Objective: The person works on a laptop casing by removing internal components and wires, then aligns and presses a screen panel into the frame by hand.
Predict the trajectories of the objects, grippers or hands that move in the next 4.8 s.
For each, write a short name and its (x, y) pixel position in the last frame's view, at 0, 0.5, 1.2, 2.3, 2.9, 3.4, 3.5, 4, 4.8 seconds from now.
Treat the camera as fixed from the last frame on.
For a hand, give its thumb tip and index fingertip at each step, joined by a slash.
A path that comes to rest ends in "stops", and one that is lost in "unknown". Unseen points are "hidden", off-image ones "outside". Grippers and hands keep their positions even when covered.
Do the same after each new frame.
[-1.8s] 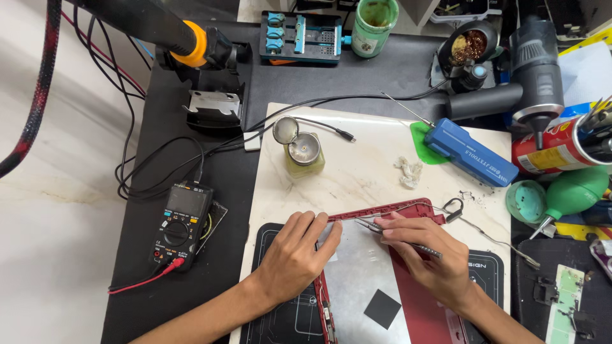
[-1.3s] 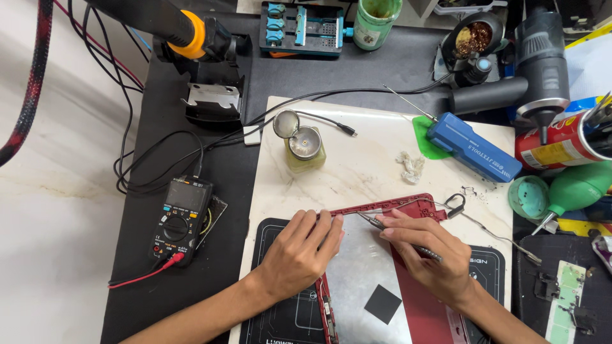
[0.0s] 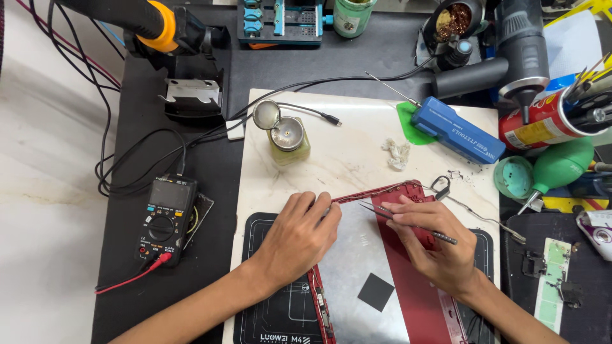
metal tweezers: (409, 223) (408, 221) (409, 218) (416, 224) (415, 220) (413, 219) (414, 215) (423, 212) (430, 219)
left hand: (331, 226)/(334, 209) (339, 222)/(342, 203) (341, 225)/(351, 200) (341, 228)/(355, 201) (342, 229)/(361, 200) (343, 230)/(359, 197) (344, 230)/(360, 197) (351, 230)/(370, 198) (353, 229)/(370, 198)
right hand: (393, 222)/(398, 212) (395, 220)/(398, 214) (397, 221)/(402, 210) (399, 223)/(407, 216) (399, 219)/(403, 212) (399, 218)/(405, 211) (402, 214)/(409, 208) (406, 212)/(415, 203) (414, 219)/(424, 211)

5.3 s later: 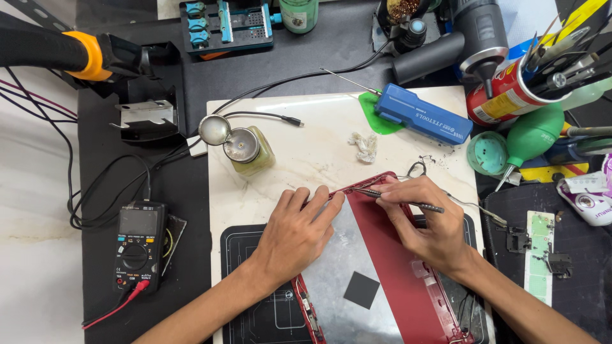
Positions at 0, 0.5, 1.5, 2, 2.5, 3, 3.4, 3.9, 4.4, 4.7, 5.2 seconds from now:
metal tweezers: (398, 200) (419, 197) (409, 213) (409, 211) (408, 210) (411, 202) (424, 203) stops
left hand: (328, 227)/(337, 194) (328, 227)/(346, 191) (335, 222)/(349, 189) (335, 228)/(348, 191) (334, 228)/(349, 189) (335, 226)/(349, 189) (349, 215)/(358, 190) (346, 215)/(356, 184) (348, 207)/(361, 182) (349, 201)/(359, 182) (357, 176)/(353, 175)
right hand: (383, 203)/(385, 194) (402, 203)/(408, 191) (397, 212)/(400, 206) (395, 214)/(400, 208) (396, 209)/(399, 205) (398, 205)/(402, 195) (409, 206)/(414, 195) stops

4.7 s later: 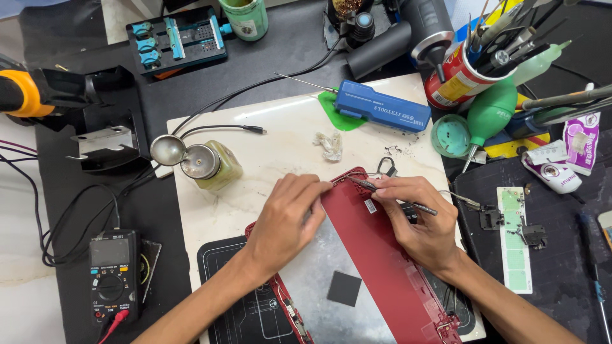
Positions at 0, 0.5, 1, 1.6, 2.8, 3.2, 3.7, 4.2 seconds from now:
left hand: (320, 204)/(327, 184) (325, 178)/(322, 177) (328, 176)/(322, 175) (334, 175)/(327, 174) (337, 169)/(329, 165) (337, 169)/(329, 165) (336, 173)/(330, 173) (337, 175)/(331, 175)

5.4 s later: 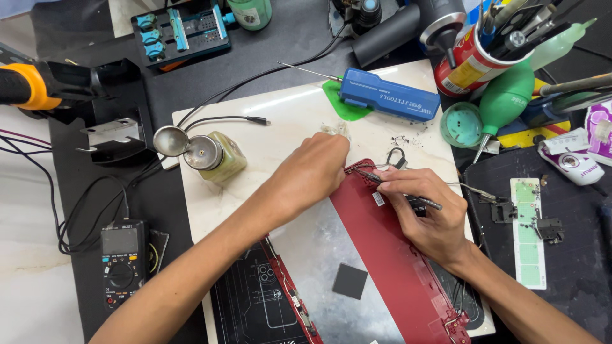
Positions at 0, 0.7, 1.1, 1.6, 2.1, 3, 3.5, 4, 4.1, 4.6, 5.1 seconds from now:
metal tweezers: (399, 189) (398, 189) (400, 187) (413, 183) (411, 182) (414, 188) (409, 189) stops
left hand: (339, 164)/(333, 160) (339, 165)/(332, 163) (343, 167)/(332, 167) (349, 168)/(335, 163) (325, 200)/(342, 171) (337, 190)/(336, 178) (325, 200)/(342, 172) (328, 200)/(345, 171) (328, 200)/(345, 171) (333, 198)/(348, 173) (334, 198)/(347, 173)
right hand: (386, 190)/(388, 185) (386, 190)/(388, 185) (384, 190)/(390, 181) (393, 186)/(399, 175) (391, 185)/(397, 176) (394, 189)/(400, 181) stops

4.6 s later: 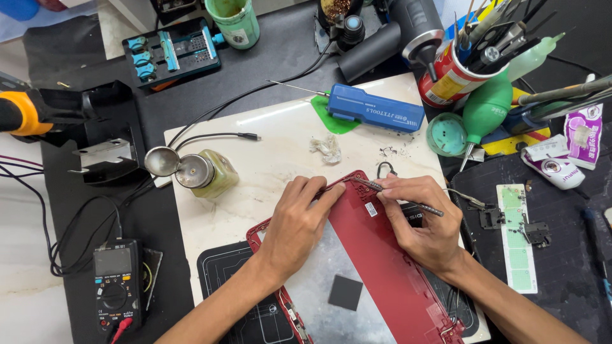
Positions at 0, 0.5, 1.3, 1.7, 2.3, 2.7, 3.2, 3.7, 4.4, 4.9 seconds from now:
metal tweezers: (398, 196) (398, 197) (399, 197) (397, 194) (418, 177) (399, 177) (399, 180) (396, 180) (403, 176) (390, 186)
thin cable with black loop and connector: (385, 171) (385, 171) (386, 171) (384, 170) (383, 172) (381, 181) (380, 182) (380, 182) (392, 186) (370, 181)
left hand: (326, 209)/(339, 185) (326, 209)/(338, 185) (328, 208)/(339, 185) (328, 206)/(339, 184) (341, 192)/(339, 181) (339, 198)/(342, 191) (340, 194)/(342, 191) (344, 201)/(337, 193) (349, 200)/(338, 194) (347, 195)/(337, 189)
right hand: (384, 197)/(388, 192) (382, 197)/(388, 192) (384, 197)/(389, 191) (381, 197)/(387, 189) (417, 174)/(407, 168) (371, 194)/(368, 174) (371, 193)/(367, 171) (374, 193)/(372, 173) (376, 194)/(385, 177) (381, 193)/(383, 177)

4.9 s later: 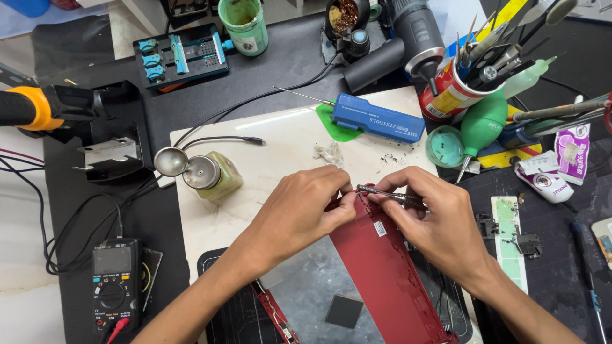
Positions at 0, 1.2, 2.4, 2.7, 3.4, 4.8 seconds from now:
red laptop casing: (346, 280) (351, 280) (347, 281) (344, 280) (334, 278) (328, 290)
metal tweezers: (392, 195) (385, 197) (372, 219) (422, 184) (405, 168) (345, 251)
thin cable with black loop and connector: (373, 189) (373, 188) (383, 185) (378, 190) (339, 171) (286, 240)
left hand: (351, 202)/(341, 196) (353, 203)/(352, 194) (357, 195)/(353, 197) (346, 193)/(341, 193) (298, 189)/(295, 188) (249, 256)/(244, 240)
right hand: (383, 202)/(385, 186) (386, 200)/(377, 178) (379, 220)/(368, 198) (407, 189)/(398, 172) (380, 176)/(384, 163) (337, 255)/(325, 237)

